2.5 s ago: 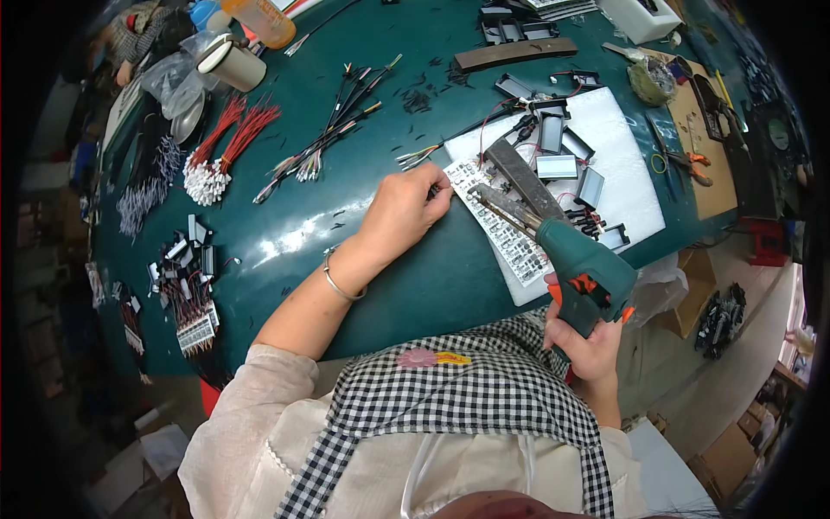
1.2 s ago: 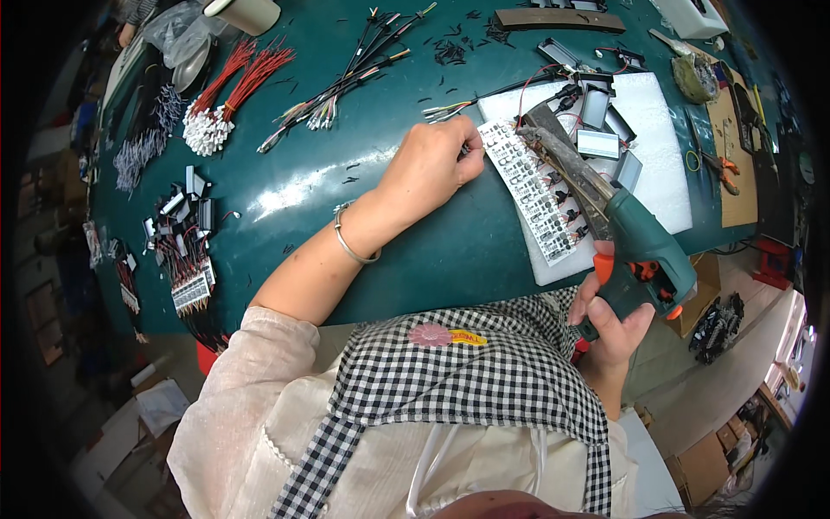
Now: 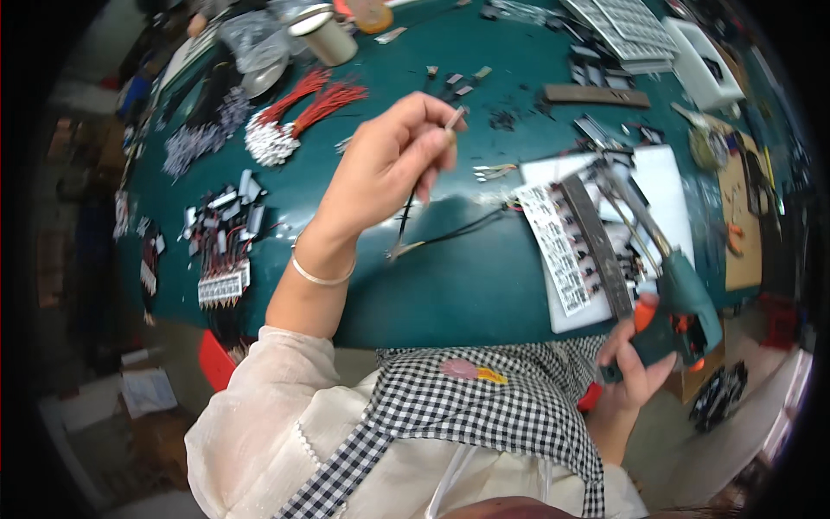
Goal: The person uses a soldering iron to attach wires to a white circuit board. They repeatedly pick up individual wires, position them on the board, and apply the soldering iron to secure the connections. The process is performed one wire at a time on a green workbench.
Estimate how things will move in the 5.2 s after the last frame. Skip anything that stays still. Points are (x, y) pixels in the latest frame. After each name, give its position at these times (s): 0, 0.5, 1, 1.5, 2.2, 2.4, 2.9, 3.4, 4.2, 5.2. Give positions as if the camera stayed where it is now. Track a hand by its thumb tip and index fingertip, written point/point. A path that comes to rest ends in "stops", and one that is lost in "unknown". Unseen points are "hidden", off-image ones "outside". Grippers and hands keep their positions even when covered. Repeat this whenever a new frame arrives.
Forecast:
green soldering gun: (677, 285) (647, 235) (641, 228) (645, 248) (641, 300) (632, 305) (601, 284) (599, 281) (633, 282) (622, 293)
black cable with colored wire ends: (414, 192) (561, 290) (561, 291) (563, 291) (510, 209) (509, 202) (512, 201) (512, 203) (513, 203) hidden
left hand: (442, 128)/(453, 127) (564, 282)/(567, 296) (563, 280)/(563, 296) (562, 282)/(558, 284) (511, 218)/(502, 224) (508, 214)/(501, 218) (508, 212)/(501, 218) (509, 214)/(502, 218) (512, 210)/(503, 216) (519, 213)/(510, 222)
right hand: (624, 343)/(648, 290) (585, 290)/(608, 249) (578, 288)/(610, 243) (563, 304)/(605, 260) (597, 360)/(625, 311) (589, 368)/(613, 324) (563, 346)/(573, 328) (563, 340)/(575, 319) (591, 342)/(618, 301) (578, 352)/(598, 319)

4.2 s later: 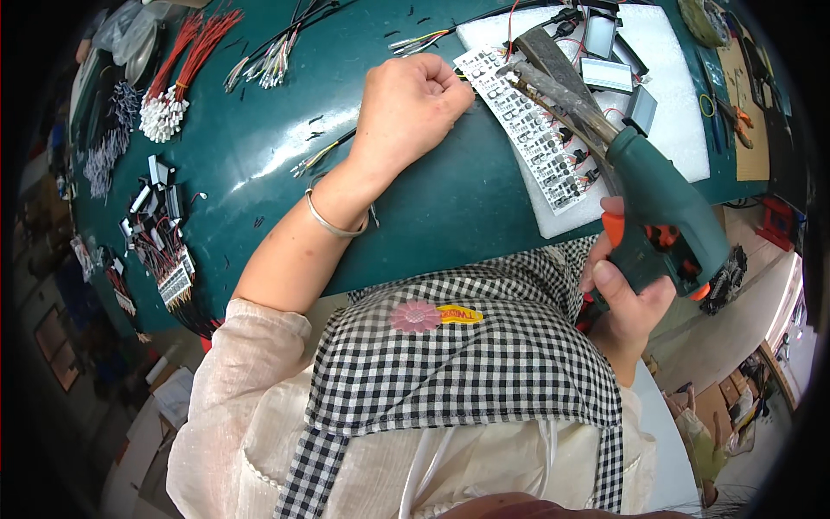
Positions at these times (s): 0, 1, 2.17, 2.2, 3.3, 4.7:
green soldering gun: (646, 175) (630, 188) (595, 188) (595, 187) (616, 192) (606, 199)
right hand: (598, 260)/(625, 198) (580, 270)/(601, 222) (557, 258)/(571, 237) (556, 258)/(571, 237) (565, 263)/(587, 223) (561, 260)/(576, 235)

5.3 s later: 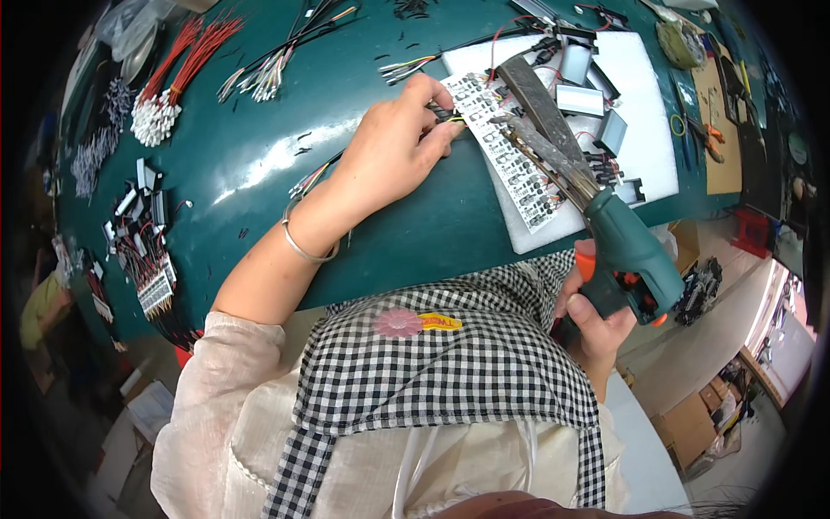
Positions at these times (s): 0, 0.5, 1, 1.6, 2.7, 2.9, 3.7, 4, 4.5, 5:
green soldering gun: (619, 232) (592, 229) (573, 226) (622, 223) (637, 200) (663, 196) (662, 125) (636, 133) (622, 124) (616, 129)
black cable with colored wire ends: (441, 115) (448, 125) (439, 129) (447, 126) (389, 162) stops
black cable with colored wire ends: hidden hidden hidden hidden (331, 5) outside (564, 198) (551, 223) (518, 208) (513, 220)
left hand: (455, 129)/(444, 115) (449, 129)/(446, 117) (450, 132)/(444, 122) (455, 131)/(452, 123) (338, 29)/(330, 17) outside (556, 210)/(547, 225) (538, 233)/(529, 243) (514, 210)/(520, 209) (511, 223)/(516, 220)
right hand: (565, 302)/(583, 243) (552, 295)/(564, 257) (535, 281)/(546, 268) (571, 281)/(585, 225) (593, 258)/(624, 223) (603, 253)/(643, 212) (569, 194)/(596, 158) (567, 196)/(606, 152) (546, 204)/(577, 156) (536, 220)/(581, 153)

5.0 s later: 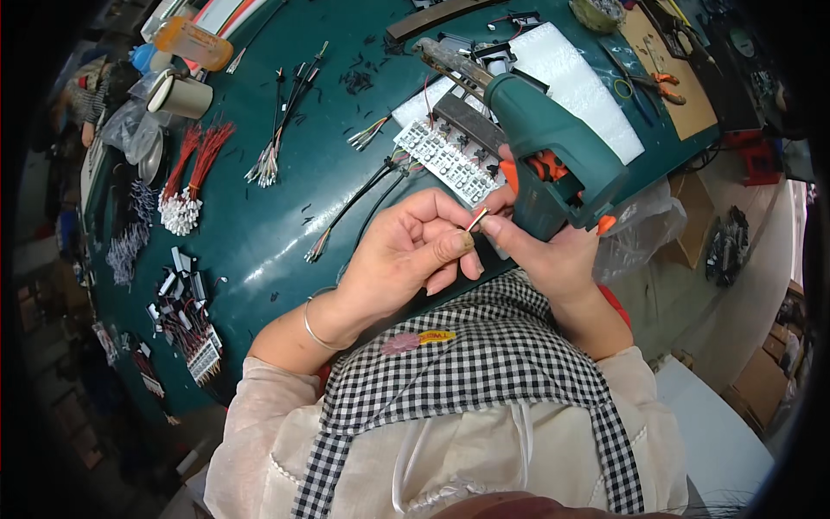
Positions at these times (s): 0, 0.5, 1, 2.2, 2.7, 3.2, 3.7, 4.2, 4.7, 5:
green soldering gun: (530, 119) (534, 119) (529, 159) (590, 183) (586, 216) (563, 215) (554, 220) (581, 205) (553, 210) (590, 195)
black cable with colored wire ends: (469, 227) (468, 229) (455, 217) (400, 172) (411, 179) stops
left hand: (466, 229)/(475, 227) (456, 212)/(475, 227) (447, 205)/(455, 212) (400, 181)/(395, 192) (422, 174)/(416, 177) stops
right hand: (491, 221)/(510, 153) (492, 223)/(512, 154) (475, 238)/(487, 206) (562, 267)/(571, 196) (565, 292)/(565, 235) (538, 286)/(542, 245) (531, 285)/(535, 260) (545, 278)/(558, 230) (531, 285)/(537, 249) (555, 273)/(567, 225)

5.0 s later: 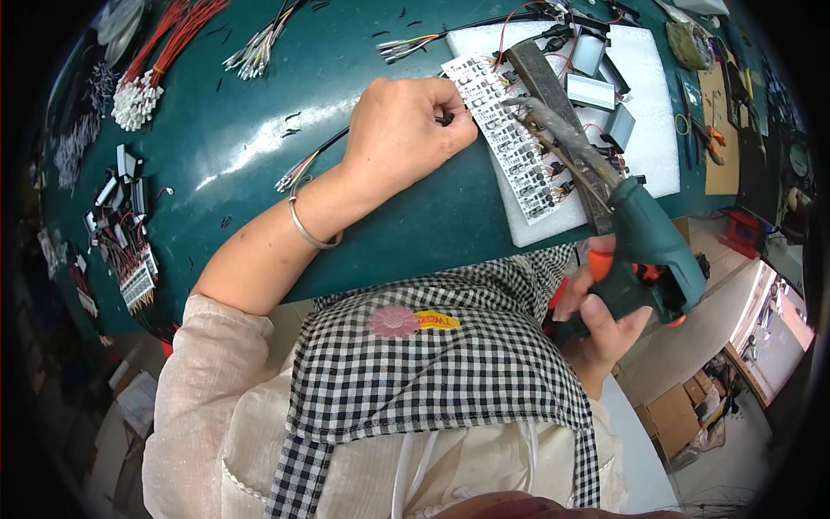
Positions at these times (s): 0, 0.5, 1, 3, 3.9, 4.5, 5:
green soldering gun: (641, 224) (632, 239) (608, 236) (587, 226) (625, 241) (584, 226) (621, 235)
right hand: (582, 291)/(599, 238) (583, 307)/(597, 248) (551, 306)/(571, 259) (542, 294)/(562, 263) (570, 309)/(596, 252) (539, 293)/(560, 261) (562, 306)/(591, 251)

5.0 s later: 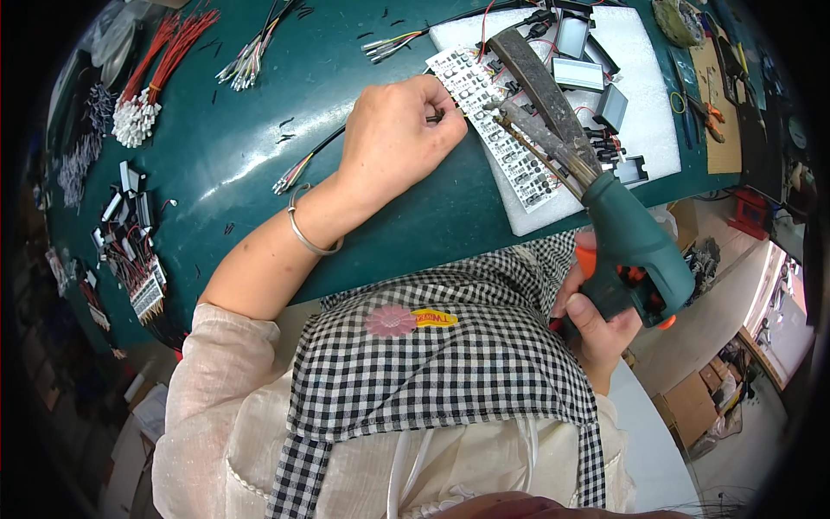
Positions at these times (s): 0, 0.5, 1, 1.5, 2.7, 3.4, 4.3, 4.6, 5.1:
green soldering gun: (621, 218) (613, 225) (597, 220) (582, 224) (645, 232) (653, 235) (594, 227) (585, 223) (578, 228)
black cable with colored wire ends: (434, 117) (436, 121) (438, 123) (437, 122) (436, 121) (449, 119) (447, 129) stops
left hand: (449, 112)/(438, 112) (453, 114)/(442, 114) (454, 116)/(443, 116) (452, 117)/(443, 115) (452, 116)/(441, 114) (443, 126)/(460, 106) (451, 127)/(450, 122) stops
right hand: (564, 294)/(592, 236) (558, 298)/(585, 243) (548, 289)/(566, 256) (538, 287)/(552, 266) (587, 297)/(608, 234) (605, 300)/(621, 237) (549, 295)/(567, 254) (543, 287)/(556, 258) (539, 283)/(548, 272)

